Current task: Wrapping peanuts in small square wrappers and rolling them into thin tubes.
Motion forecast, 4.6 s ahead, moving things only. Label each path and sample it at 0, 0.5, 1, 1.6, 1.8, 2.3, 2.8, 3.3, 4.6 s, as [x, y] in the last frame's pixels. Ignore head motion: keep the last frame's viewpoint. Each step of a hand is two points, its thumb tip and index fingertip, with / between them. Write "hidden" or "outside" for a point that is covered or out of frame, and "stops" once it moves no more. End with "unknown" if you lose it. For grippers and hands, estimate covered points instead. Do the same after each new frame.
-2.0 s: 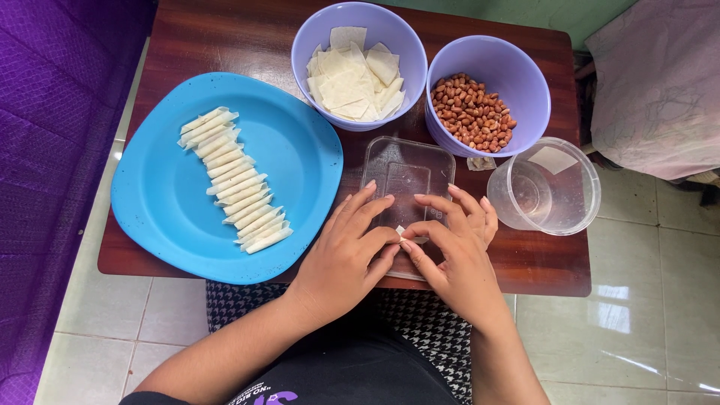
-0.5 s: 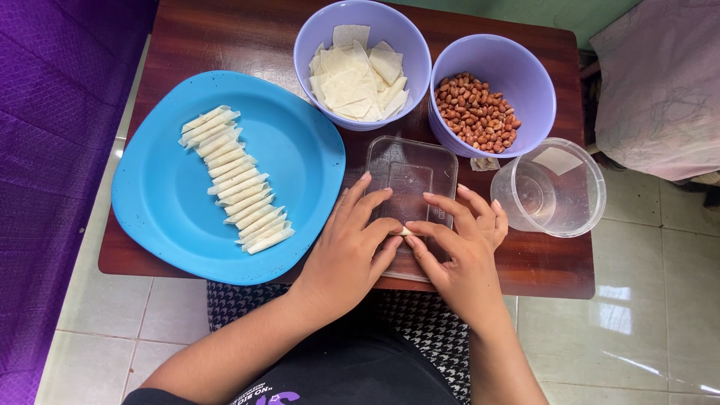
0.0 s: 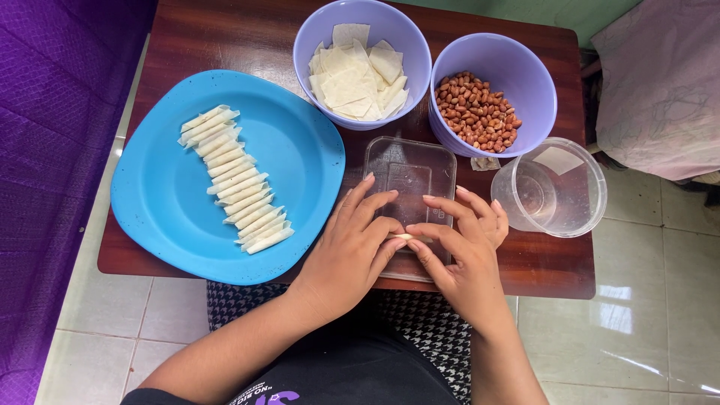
white rolled wrapper tube: [403, 236] [409, 240] [402, 244] [404, 243] [404, 243] [407, 256] [320, 280] [258, 252] [268, 245]
left hand: [403, 242]/[399, 234] [404, 244]/[400, 240] [406, 247]/[404, 241] [406, 248]/[404, 240] [404, 246]/[403, 241] [404, 258]/[408, 242] [306, 285]/[309, 270] [243, 259]/[240, 257] [251, 256]/[257, 249]
right hand: [412, 242]/[409, 232] [410, 246]/[410, 232] [412, 248]/[408, 238] [416, 246]/[411, 240] [414, 246]/[409, 240] [410, 250]/[411, 250] [330, 279]/[319, 276] [264, 250]/[252, 250] [282, 245]/[267, 245]

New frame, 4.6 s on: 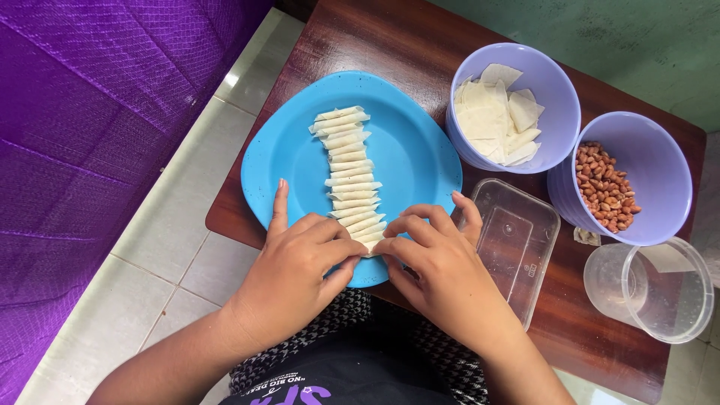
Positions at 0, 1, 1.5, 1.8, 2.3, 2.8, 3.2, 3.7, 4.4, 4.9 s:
left hand: [358, 259]/[365, 254] [359, 260]/[360, 256] [360, 261]/[361, 258] [362, 259]/[362, 244] [360, 259]/[361, 258] [366, 258]/[362, 252] [448, 195]/[443, 185] [474, 134]/[472, 130] [476, 84]/[502, 101] [474, 99]/[500, 102]
right hand: [389, 258]/[377, 254] [398, 265]/[378, 253] [392, 268]/[373, 257] [398, 263]/[377, 247] [388, 266]/[370, 248] [408, 266]/[396, 253] [545, 167]/[544, 151] [512, 124]/[514, 133] [522, 104]/[531, 104] [526, 114]/[524, 115]

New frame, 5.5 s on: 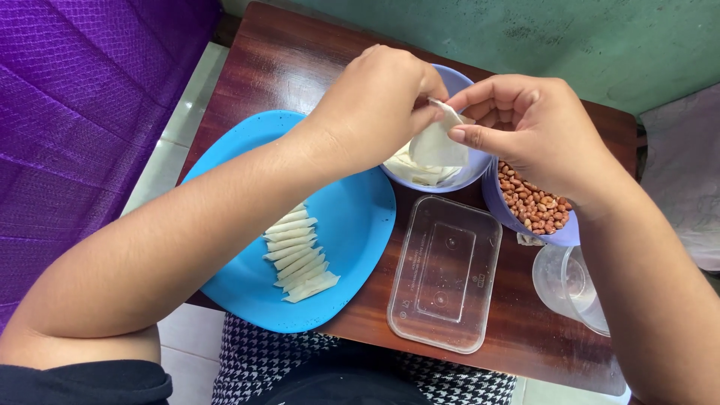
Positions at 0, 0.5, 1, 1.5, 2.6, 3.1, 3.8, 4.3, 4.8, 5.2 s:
white triangular wrapper: [438, 137] [457, 126] [488, 291] [451, 285] [447, 288] [448, 281] [450, 284] [456, 287] stops
left hand: [439, 109]/[440, 112] [460, 123]/[465, 136] [446, 315]/[449, 318] [425, 352]/[426, 344] [443, 305]/[439, 265] [438, 308]/[442, 281] [434, 329]/[441, 303] [479, 196]/[498, 218] [520, 187]/[505, 190] [504, 178]/[512, 177]
right hand: [449, 134]/[446, 112] [459, 146]/[452, 114] [490, 289]/[495, 274] [467, 282]/[471, 260] [470, 316]/[464, 298] [450, 322]/[452, 306] [460, 334]/[463, 314] [583, 238]/[578, 221] [525, 231]/[522, 195] [532, 198]/[538, 180]

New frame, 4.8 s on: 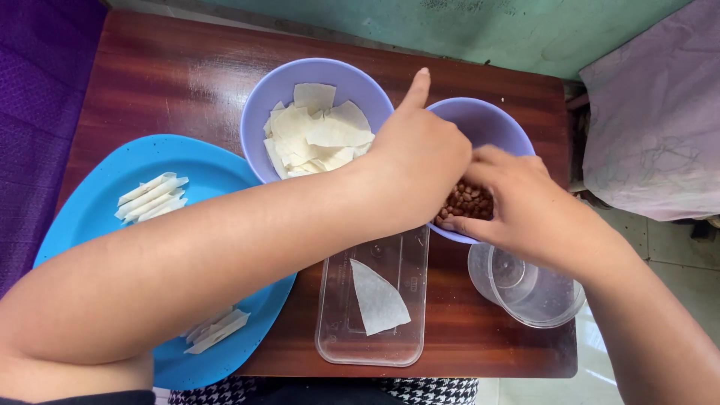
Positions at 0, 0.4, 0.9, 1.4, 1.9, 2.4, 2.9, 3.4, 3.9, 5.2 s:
white triangular wrapper: [378, 300] [378, 300] [378, 300] [378, 300] [378, 300] [378, 300] [370, 294] [370, 301] [369, 299] [362, 304]
a few reddish peanuts: hidden hidden hidden hidden hidden [393, 323] [375, 320] [368, 320] [364, 324] hidden
left hand: [438, 178]/[425, 183] [427, 168]/[436, 166] [414, 171]/[425, 172] [426, 169]/[425, 174] [423, 171]/[438, 176] [359, 390]/[354, 383] [365, 337]/[373, 304] [362, 337]/[368, 309] [360, 333]/[366, 318] [351, 336]/[352, 342]
right hand: [446, 227]/[443, 186] [454, 187]/[457, 167] [491, 184]/[481, 173] [460, 200]/[442, 189] [483, 180]/[477, 168] [391, 329]/[390, 316] [376, 323]/[376, 315] [372, 324]/[373, 312] [372, 324]/[370, 322] [372, 324]/[367, 317]

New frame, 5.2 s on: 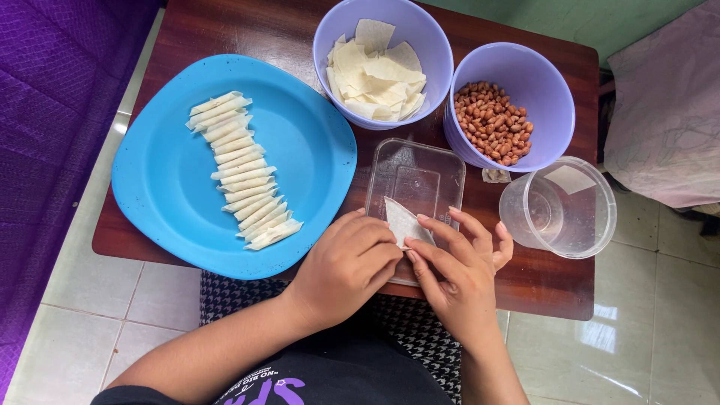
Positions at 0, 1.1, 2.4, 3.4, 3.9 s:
left hand: [395, 252]/[396, 258] [401, 253]/[402, 236] [403, 246]/[400, 239] [400, 243]/[398, 234] [401, 239]/[398, 233]

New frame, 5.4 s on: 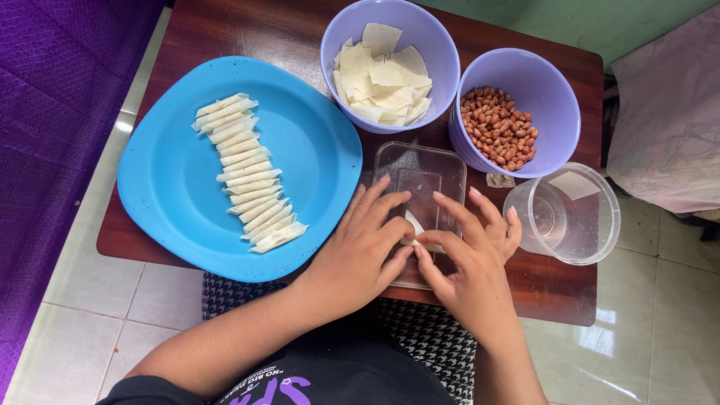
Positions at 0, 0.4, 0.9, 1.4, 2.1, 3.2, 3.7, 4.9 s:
white triangular wrapper: [414, 232] [417, 234] [421, 235] [421, 235] [423, 235] [431, 247] [425, 256] [339, 305]
left hand: [409, 247]/[408, 242] [413, 246]/[409, 245] [411, 238]/[408, 235] [412, 241]/[409, 239] [409, 234]/[407, 235] [421, 251]/[418, 241] [427, 265]/[430, 258] [351, 316]/[349, 274]
right hand: [417, 250]/[417, 247] [422, 252]/[420, 248] [421, 246]/[419, 233] [421, 247]/[420, 240] [419, 241]/[420, 232] [429, 258]/[432, 234] [434, 261]/[431, 253] [350, 311]/[345, 294]

